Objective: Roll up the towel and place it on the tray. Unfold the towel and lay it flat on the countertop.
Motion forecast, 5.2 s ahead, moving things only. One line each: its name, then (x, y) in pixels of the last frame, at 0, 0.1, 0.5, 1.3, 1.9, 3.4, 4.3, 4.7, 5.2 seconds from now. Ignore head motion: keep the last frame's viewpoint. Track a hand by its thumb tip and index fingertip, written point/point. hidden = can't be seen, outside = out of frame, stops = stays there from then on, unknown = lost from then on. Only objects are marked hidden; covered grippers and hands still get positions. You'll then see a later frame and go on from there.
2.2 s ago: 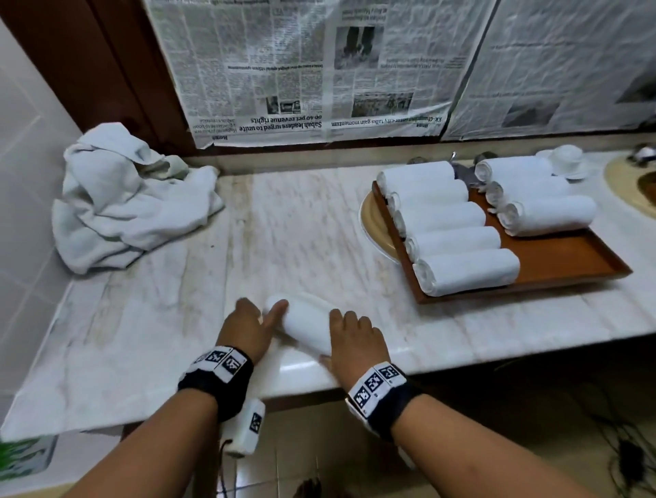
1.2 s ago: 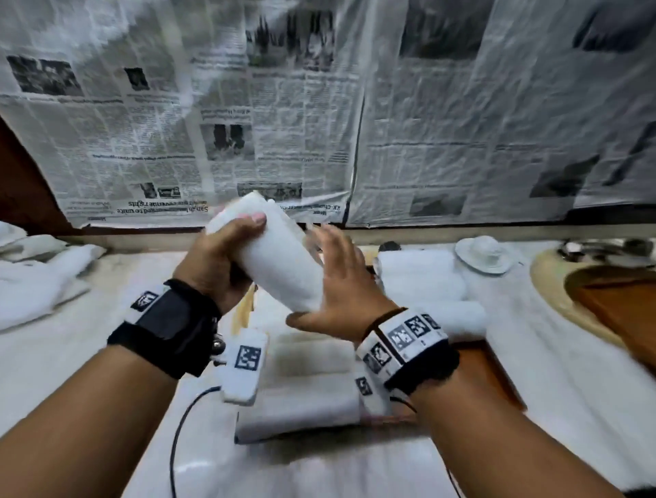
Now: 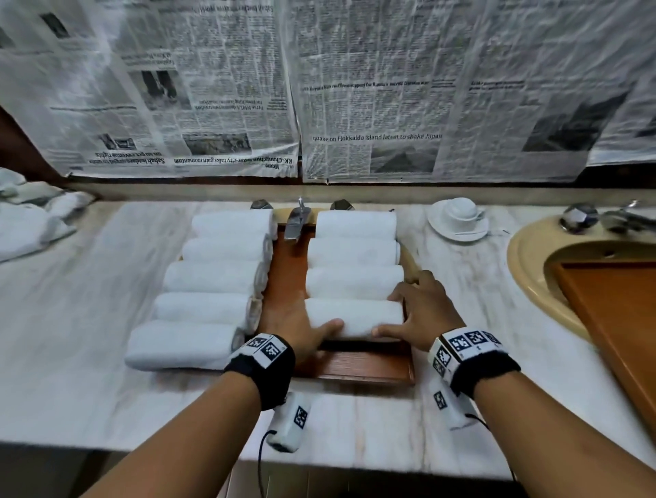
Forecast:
white hand towel: (33, 218) (33, 218) (33, 218) (33, 218) (33, 218) (33, 218) (40, 226) (74, 269) (98, 284)
left hand: (342, 317)/(314, 301) (346, 315)/(315, 294) (347, 316)/(320, 289) (329, 322)/(311, 305) (302, 334)/(296, 314) outside outside outside outside
right hand: (374, 338)/(391, 305) (373, 337)/(394, 306) (370, 338)/(396, 301) (382, 315)/(394, 308) (381, 321)/(403, 303) (28, 242)/(65, 217) outside (17, 243)/(44, 227) outside/(69, 259)

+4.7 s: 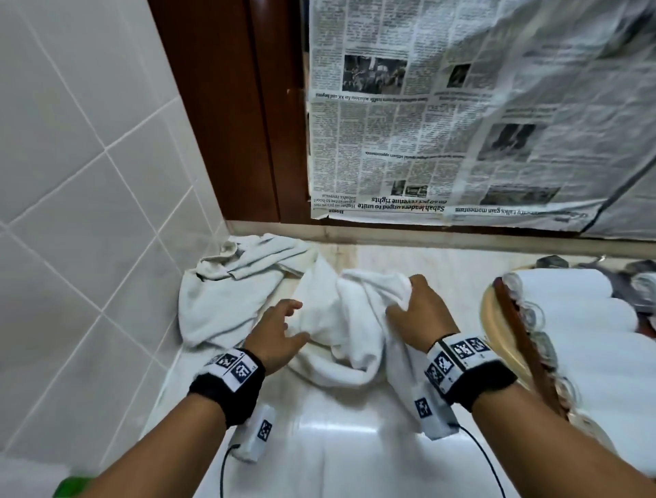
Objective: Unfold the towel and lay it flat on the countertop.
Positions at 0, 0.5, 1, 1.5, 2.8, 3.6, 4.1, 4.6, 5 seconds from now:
white hand towel: (354, 327) (356, 340) (355, 322) (357, 296) (368, 410) (387, 495) (386, 497) outside outside
crumpled off-white towel: (234, 290) (234, 290) (239, 264) (244, 248) (240, 275) stops
left hand: (308, 337)/(301, 309) (288, 353)/(298, 343) (258, 313)/(267, 275) (251, 293)/(267, 263) (314, 405)/(301, 404) outside/(315, 464) outside/(308, 473) outside/(312, 478) outside
right hand: (387, 308)/(401, 288) (339, 396)/(375, 318) (347, 361)/(374, 296) (347, 321)/(375, 269) (400, 493)/(392, 380) outside/(423, 491) outside/(418, 493) outside outside

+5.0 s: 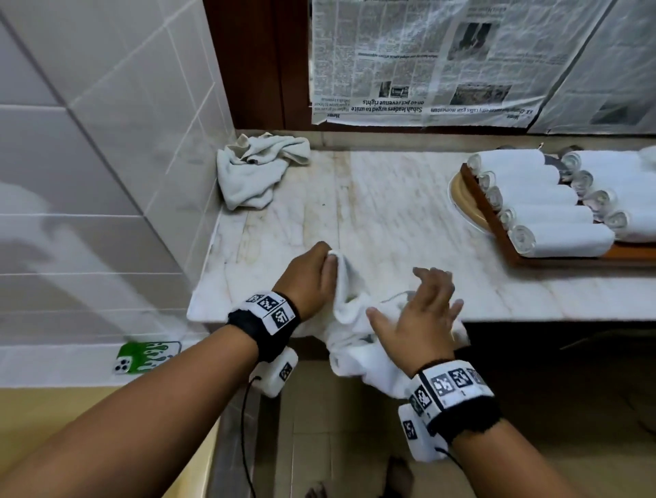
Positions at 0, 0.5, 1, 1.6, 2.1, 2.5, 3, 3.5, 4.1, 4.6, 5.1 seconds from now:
white hand towel: (367, 331) (336, 372) (354, 328) (388, 278) (373, 248) (361, 254) (349, 259) stops
left hand: (334, 254)/(328, 267) (357, 278)/(339, 291) (292, 263)/(296, 268) (279, 155)/(283, 145) (268, 130)/(273, 133) (318, 169)/(301, 144) (345, 199)/(333, 170) (386, 243)/(371, 227) (401, 281)/(378, 247) (402, 283)/(380, 251) (351, 248)/(323, 216)
right hand: (363, 310)/(409, 273) (386, 305)/(381, 305) (442, 297)/(428, 294) (523, 198)/(511, 194) (479, 146)/(475, 142) (430, 155)/(435, 152) (367, 193)/(371, 176) (386, 236)/(392, 214) (487, 338)/(480, 318) (475, 323)/(472, 307) (427, 256)/(431, 235)

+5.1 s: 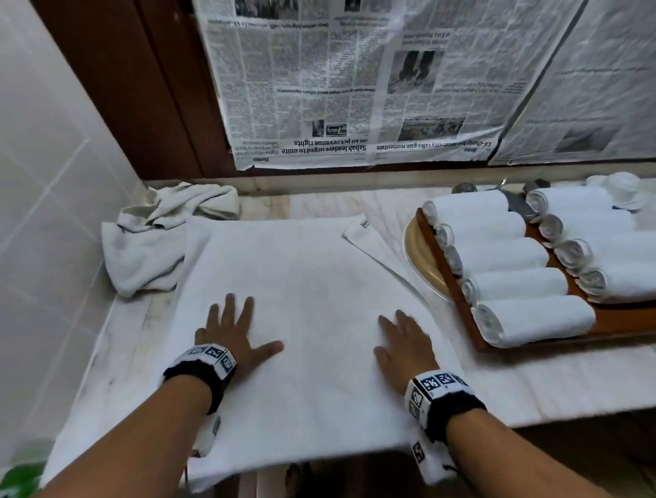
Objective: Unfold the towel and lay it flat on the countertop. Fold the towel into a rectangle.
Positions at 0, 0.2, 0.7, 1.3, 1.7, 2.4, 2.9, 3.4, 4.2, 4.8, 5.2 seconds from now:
left hand: (279, 342)/(247, 296) (253, 316)/(216, 278) (278, 280)/(258, 247) (268, 254)/(246, 227) (285, 234)/(278, 216) (267, 276)/(254, 249) (282, 308)/(270, 280) (283, 357)/(267, 318) (258, 422)/(208, 376) (243, 432)/(211, 388) (297, 383)/(274, 343)
right hand: (376, 342)/(382, 310) (357, 317)/(367, 285) (339, 277)/(355, 245) (317, 239)/(334, 215) (295, 249)/(308, 218) (317, 292)/(325, 248) (312, 327)/(323, 282) (301, 363)/(313, 313) (399, 428)/(404, 379) (383, 411)/(396, 364) (319, 384)/(332, 335)

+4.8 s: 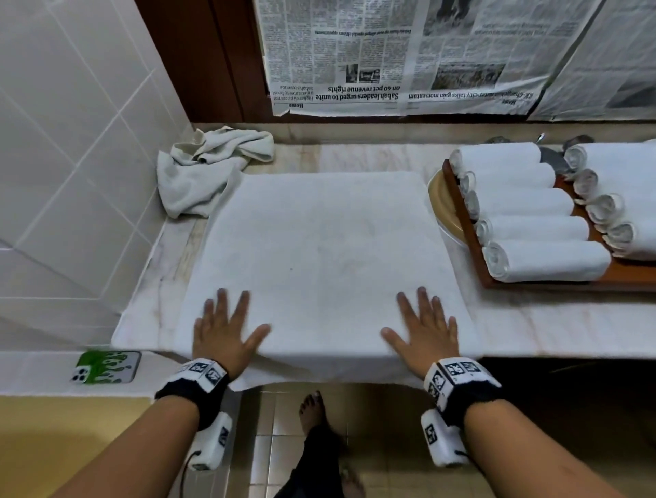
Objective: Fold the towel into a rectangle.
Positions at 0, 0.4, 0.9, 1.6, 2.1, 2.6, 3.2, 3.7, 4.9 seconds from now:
left hand: (264, 325)/(241, 292) (312, 298)/(296, 265) (281, 253)/(263, 221) (305, 226)/(294, 196) (302, 205)/(286, 182) (270, 218)/(265, 199) (251, 270)/(234, 226) (253, 328)/(231, 288) (219, 324)/(208, 291)
right hand: (386, 328)/(404, 293) (331, 300)/(347, 264) (343, 257)/(365, 226) (325, 230)/(343, 196) (323, 195)/(351, 171) (362, 230)/(385, 199) (373, 272)/(392, 239) (371, 311)/(389, 277) (373, 343)/(396, 314)

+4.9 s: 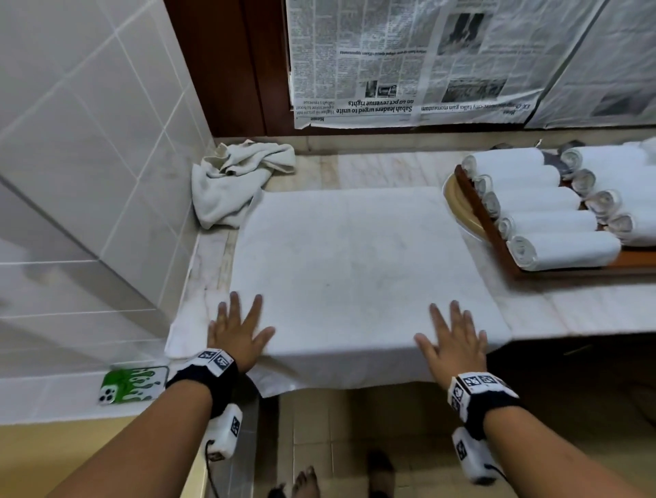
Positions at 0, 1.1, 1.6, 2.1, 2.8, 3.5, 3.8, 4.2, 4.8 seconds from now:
white hand towel: (357, 279) (357, 279) (357, 279) (344, 288) (312, 303) (301, 320) (306, 327) (290, 327) (301, 327)
left hand: (270, 327)/(254, 297) (297, 319)/(268, 288) (311, 321)/(286, 285) (300, 314)/(277, 282) (301, 292)/(293, 317) (320, 312)/(309, 314) (302, 376)/(300, 360) (250, 301)/(240, 316) (233, 302)/(227, 307)
right hand: (420, 335)/(437, 307) (429, 317)/(442, 289) (412, 313)/(426, 286) (443, 307)/(473, 291) (372, 308)/(345, 271) (293, 268)/(295, 260) (289, 253)/(297, 253) (284, 244)/(296, 247) (261, 232)/(268, 229)

